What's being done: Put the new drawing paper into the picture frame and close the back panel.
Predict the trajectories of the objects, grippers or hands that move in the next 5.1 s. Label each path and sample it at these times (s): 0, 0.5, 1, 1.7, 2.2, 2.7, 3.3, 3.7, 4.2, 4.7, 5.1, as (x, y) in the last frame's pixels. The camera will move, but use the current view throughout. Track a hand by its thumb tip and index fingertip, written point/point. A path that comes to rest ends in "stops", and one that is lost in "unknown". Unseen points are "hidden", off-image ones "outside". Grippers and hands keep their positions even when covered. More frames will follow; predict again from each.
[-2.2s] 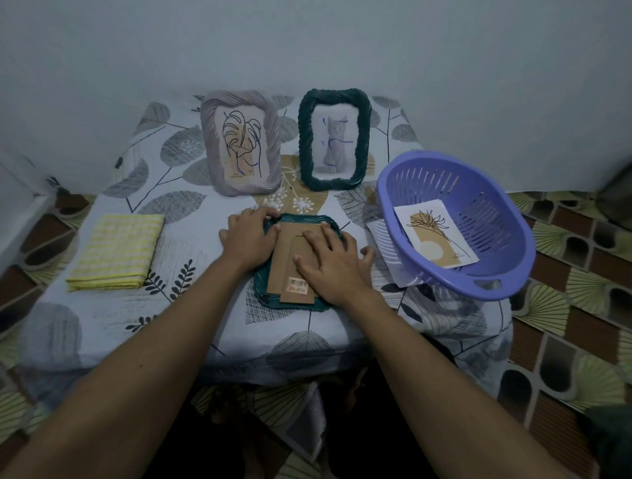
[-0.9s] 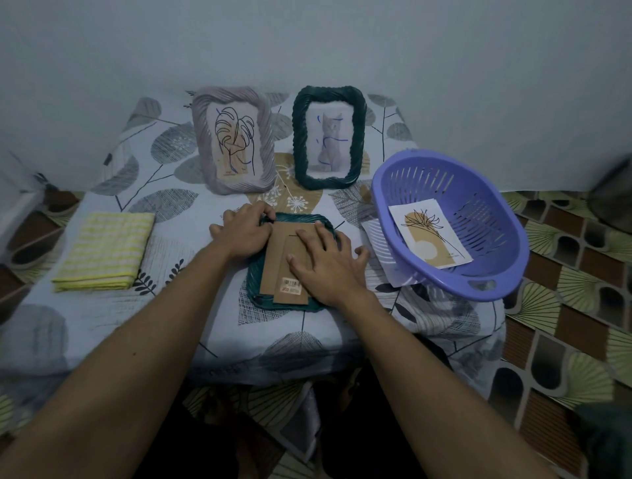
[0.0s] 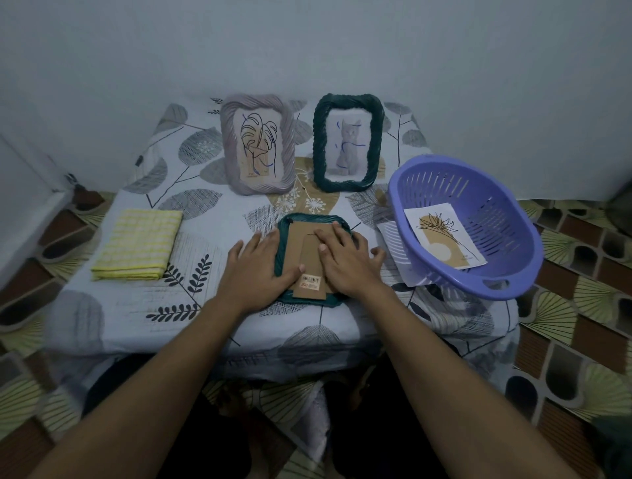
left hand: (302, 263)/(280, 226) (301, 262)/(278, 227) (301, 263)/(278, 228) (301, 263)/(278, 228) (296, 263)/(282, 233) (279, 287)/(281, 280) (284, 291)/(287, 287) (284, 292)/(287, 290) (281, 268)/(284, 264) (299, 259)/(277, 232) (298, 259)/(277, 232)
right hand: (322, 243)/(317, 229) (341, 238)/(348, 219) (339, 233)/(344, 223) (336, 237)/(345, 222) (323, 254)/(331, 232) (323, 255)/(329, 235) (322, 256)/(330, 235) (323, 255)/(329, 235) (321, 255)/(329, 235) (322, 256)/(328, 234) (337, 269)/(330, 253)

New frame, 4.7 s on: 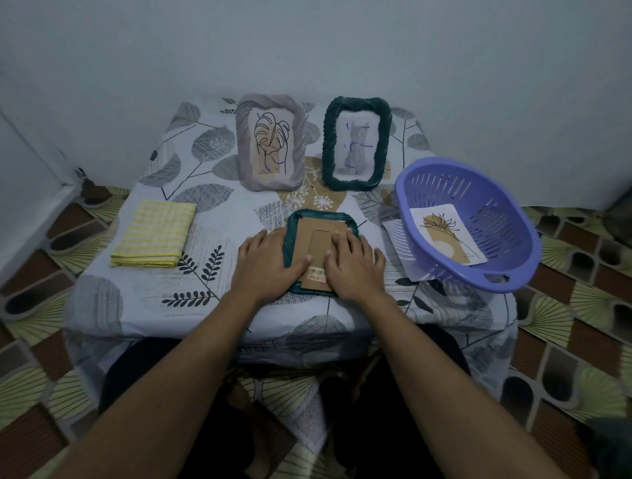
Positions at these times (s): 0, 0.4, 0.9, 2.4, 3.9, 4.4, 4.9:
green rope-edged picture frame: (320, 253) (320, 252) (319, 252) (318, 253) (340, 245) (299, 248) (297, 250)
left hand: (309, 252)/(287, 226) (308, 252)/(287, 226) (308, 251)/(289, 226) (309, 255)/(283, 243) (315, 260)/(320, 249) (282, 249)/(264, 227) (286, 250)/(268, 237)
right hand: (330, 250)/(336, 230) (344, 262)/(338, 247) (344, 277)/(354, 279) (340, 257)/(337, 249) (346, 215)/(342, 221) (323, 236)/(324, 221) (322, 238)/(332, 232)

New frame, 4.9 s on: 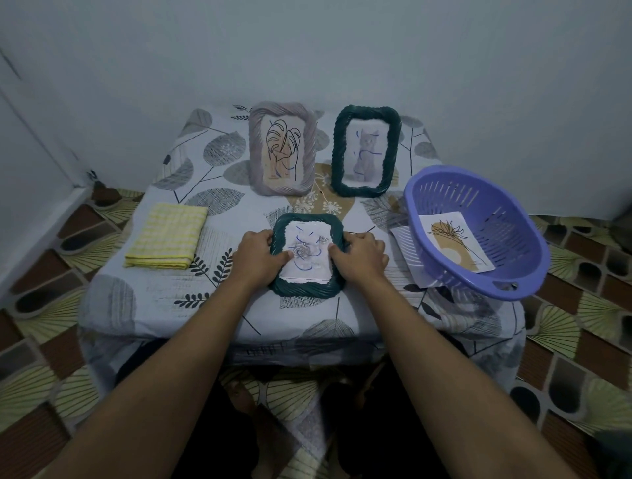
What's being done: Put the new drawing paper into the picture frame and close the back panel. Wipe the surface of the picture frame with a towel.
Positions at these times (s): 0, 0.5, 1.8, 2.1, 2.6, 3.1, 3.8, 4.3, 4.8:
yellow checked towel: (168, 235) (168, 235) (174, 243) (205, 257) (219, 248) (219, 269) (206, 289) (234, 290) (234, 295)
left hand: (295, 254)/(278, 241) (281, 252)/(272, 233) (168, 236)/(168, 240) (178, 234)/(179, 223) (179, 205)/(184, 196) (230, 227)/(194, 226) (223, 241)/(210, 245) (258, 234)/(235, 215) (260, 253)/(256, 237)
right hand: (331, 243)/(341, 237) (330, 244)/(343, 232) (183, 254)/(186, 254) (229, 221)/(229, 229) (239, 188)/(238, 203) (235, 192)/(247, 197) (261, 237)/(257, 231) (320, 240)/(319, 229) (329, 248)/(340, 241)

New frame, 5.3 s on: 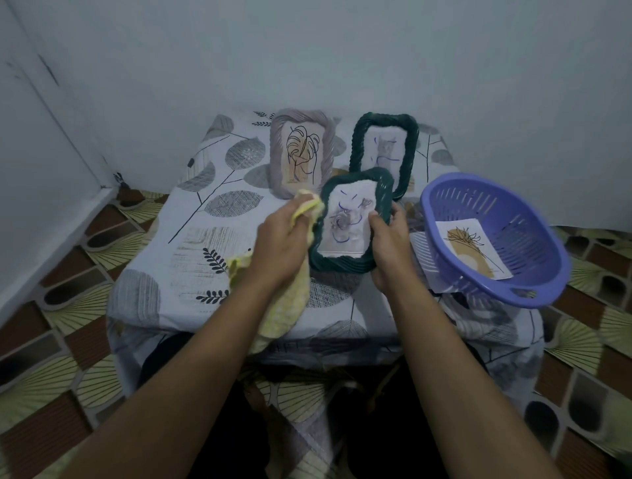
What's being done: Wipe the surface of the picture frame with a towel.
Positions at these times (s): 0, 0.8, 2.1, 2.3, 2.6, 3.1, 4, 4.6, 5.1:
green rope-edged picture frame: (350, 220) (338, 209) (327, 225) (319, 225) (338, 214) (333, 218) (314, 223) (305, 236) (312, 232)
yellow checked towel: (279, 279) (290, 251) (298, 262) (291, 267) (308, 293) (304, 293) (291, 262) (286, 267) (286, 285)
left hand: (305, 209)/(309, 192) (331, 255)/(337, 218) (312, 224)/(309, 183) (287, 191)/(263, 174) (304, 221)/(301, 236) (303, 222)/(298, 238) (318, 239)/(309, 200) (290, 204)/(268, 171) (293, 218)/(260, 190)
right hand: (370, 213)/(374, 199) (371, 198)/(362, 185) (359, 212)/(347, 197) (354, 213)/(344, 197) (376, 204)/(373, 192) (377, 197)/(362, 196) (350, 201)/(329, 199) (338, 212)/(321, 210) (349, 211)/(328, 212)

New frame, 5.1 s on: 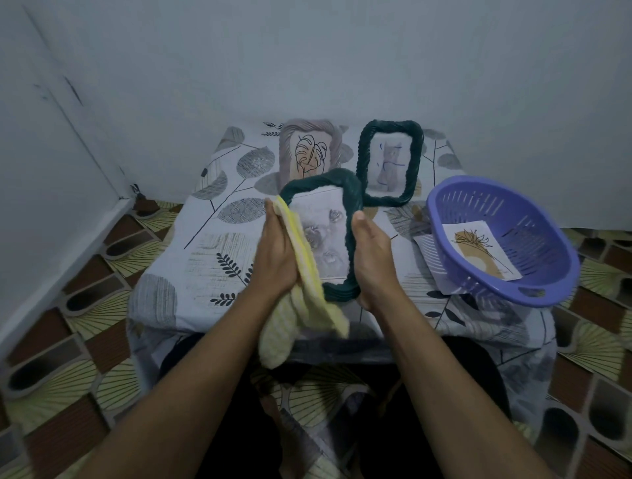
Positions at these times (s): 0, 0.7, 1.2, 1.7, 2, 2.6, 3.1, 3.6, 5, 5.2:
green rope-edged picture frame: (321, 235) (316, 246) (331, 242) (322, 248) (315, 252) (306, 256) (306, 247) (326, 244) (341, 242) (353, 234)
yellow checked towel: (296, 286) (277, 273) (288, 282) (294, 281) (296, 278) (290, 278) (291, 275) (296, 281) (293, 293) (304, 300)
left hand: (302, 222)/(270, 197) (258, 197)/(259, 228) (284, 217)/(278, 205) (294, 219)/(266, 193) (335, 256)/(324, 211) (319, 227)/(322, 202) (312, 208)/(311, 185) (307, 210)/(281, 196) (303, 220)/(305, 211) (319, 250)/(299, 218)
right hand: (356, 214)/(335, 216) (346, 223)/(334, 228) (370, 223)/(350, 224) (375, 223)/(349, 224) (367, 211)/(341, 228) (344, 207)/(319, 233) (341, 206)/(319, 224) (368, 198)/(351, 222) (390, 220)/(346, 216) (401, 218)/(362, 214)

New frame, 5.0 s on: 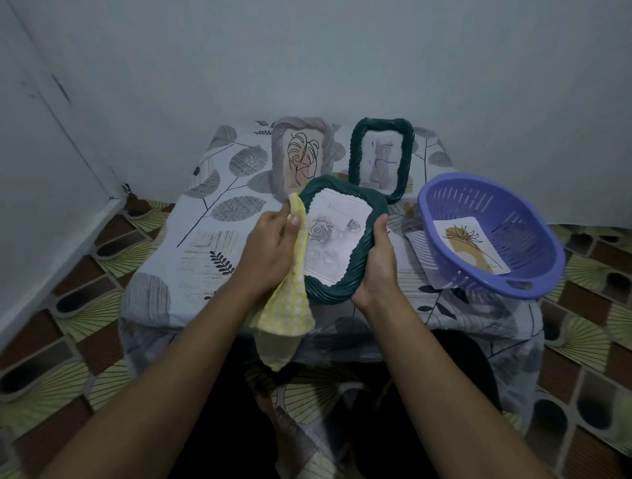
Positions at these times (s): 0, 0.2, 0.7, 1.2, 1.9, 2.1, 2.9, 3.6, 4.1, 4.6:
green rope-edged picture frame: (334, 238) (345, 230) (342, 224) (338, 225) (321, 241) (312, 248) (320, 219) (323, 243) (321, 234) (311, 240)
yellow checked towel: (286, 289) (297, 296) (299, 288) (291, 278) (290, 280) (291, 282) (293, 302) (275, 296) (272, 257) (279, 263)
left hand: (296, 216)/(298, 208) (312, 246)/(292, 215) (299, 223)/(279, 198) (303, 217)/(286, 182) (296, 221)/(279, 184) (317, 226)/(301, 187) (281, 240)/(281, 230) (277, 233)/(262, 208) (314, 238)/(314, 207) (334, 259)/(330, 218)
right hand: (381, 216)/(338, 212) (393, 214)/(355, 210) (385, 208)/(350, 203) (376, 203)/(337, 201) (357, 216)/(315, 215) (344, 216)/(308, 219) (363, 224)/(347, 207) (373, 211)/(343, 216) (373, 214)/(343, 213) (351, 218)/(325, 215)

